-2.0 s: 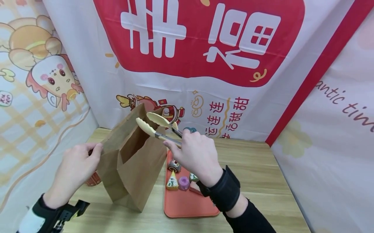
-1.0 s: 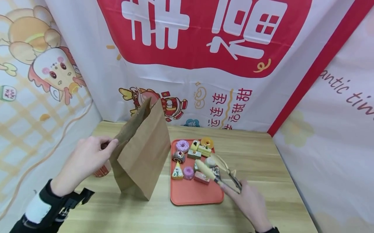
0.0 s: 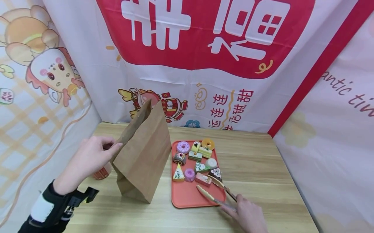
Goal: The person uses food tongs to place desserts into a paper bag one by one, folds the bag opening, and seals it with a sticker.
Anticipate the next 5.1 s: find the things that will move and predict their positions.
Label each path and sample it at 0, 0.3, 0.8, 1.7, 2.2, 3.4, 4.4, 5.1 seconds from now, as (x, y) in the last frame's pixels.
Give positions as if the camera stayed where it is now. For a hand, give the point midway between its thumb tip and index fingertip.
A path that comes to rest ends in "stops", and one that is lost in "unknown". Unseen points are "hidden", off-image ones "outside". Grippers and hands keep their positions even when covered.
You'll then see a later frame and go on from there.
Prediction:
food tongs with cream tips: (221, 195) (220, 195) (218, 194) (218, 194) (218, 193) (222, 183) (214, 161) (196, 134)
pink rectangular cake piece: (203, 179) (203, 180) (203, 178) (205, 178) (205, 175) (208, 164) (201, 140) (178, 115)
left hand: (115, 148) (118, 148) (123, 143) (124, 143) stops
right hand: (226, 207) (225, 205) (223, 203) (224, 206) (223, 204) (226, 196) (219, 172) (204, 149)

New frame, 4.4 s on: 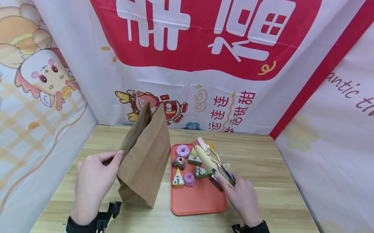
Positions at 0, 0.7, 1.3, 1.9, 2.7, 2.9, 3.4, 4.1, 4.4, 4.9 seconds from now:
food tongs with cream tips: (215, 166) (196, 140) (169, 122) (166, 126) (169, 126) (170, 125) (187, 120) (230, 168) (234, 182) (229, 191)
pink rectangular cake piece: (202, 146) (177, 120) (145, 105) (143, 112) hidden hidden hidden hidden hidden hidden
right hand: (220, 178) (205, 155) (183, 135) (178, 137) (182, 139) (183, 139) (197, 134) (231, 180) (235, 195) (230, 206)

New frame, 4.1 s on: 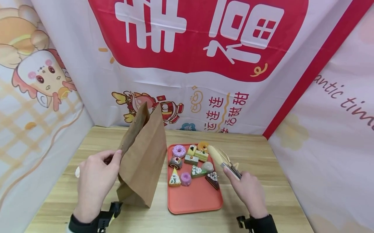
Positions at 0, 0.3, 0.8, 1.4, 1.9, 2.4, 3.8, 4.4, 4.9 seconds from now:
food tongs with cream tips: (226, 165) (230, 179) (225, 189) (221, 192) (219, 194) stops
right hand: (227, 177) (231, 191) (227, 202) (224, 206) (222, 208) (220, 208) stops

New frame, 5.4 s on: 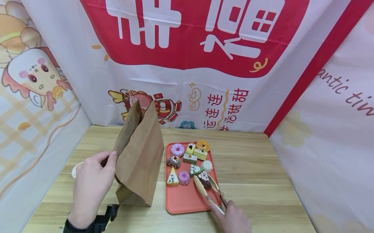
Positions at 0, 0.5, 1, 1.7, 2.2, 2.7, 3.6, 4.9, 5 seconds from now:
food tongs with cream tips: (213, 194) (212, 187) (206, 163) (177, 131) (149, 124) (146, 123) (151, 126) (162, 127) (163, 127)
chocolate cake wedge with white topping: (205, 179) (203, 170) (193, 144) (162, 113) (130, 108) (126, 104) (132, 112) (137, 152) (137, 152)
left hand: (115, 152) (115, 152) (114, 155) (114, 157) (115, 158) (115, 158) (114, 160) (108, 154) (107, 155)
right hand: (215, 209) (214, 201) (207, 177) (186, 149) (157, 141) (152, 139) (158, 141) (169, 143) (170, 142)

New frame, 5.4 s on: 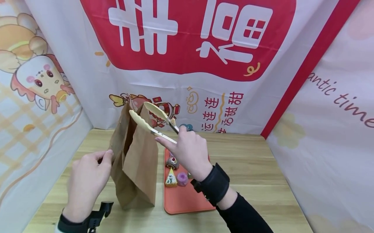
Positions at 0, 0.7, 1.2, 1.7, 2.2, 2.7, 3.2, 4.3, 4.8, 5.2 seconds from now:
food tongs with cream tips: (160, 126) (187, 133) (215, 160) (208, 179) (186, 191) (182, 192) (179, 190) (180, 189) (181, 184) (183, 183)
yellow cake wedge with white and green topping: (171, 179) (171, 179) (171, 179) (171, 179) (171, 179) (171, 179) (169, 176) (170, 175) (171, 170) (171, 169)
right hand: (167, 140) (190, 149) (214, 172) (208, 192) (189, 204) (183, 206) (182, 204) (184, 203) (185, 200) (186, 198)

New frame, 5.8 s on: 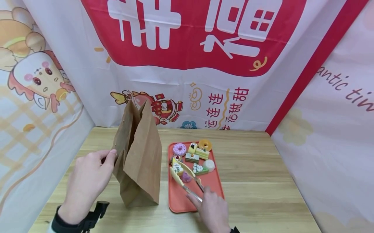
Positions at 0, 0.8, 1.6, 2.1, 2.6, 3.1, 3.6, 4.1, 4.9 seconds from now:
food tongs with cream tips: (189, 183) (195, 177) (203, 165) (205, 157) (197, 140) (164, 130) (153, 129) (153, 130) (156, 131)
yellow cake wedge with white and green topping: (177, 167) (182, 161) (191, 147) (190, 136) (179, 119) (137, 107) (132, 113) (134, 117) (137, 144)
right hand: (192, 198) (197, 192) (206, 178) (207, 169) (200, 158) (170, 147) (161, 146) stops

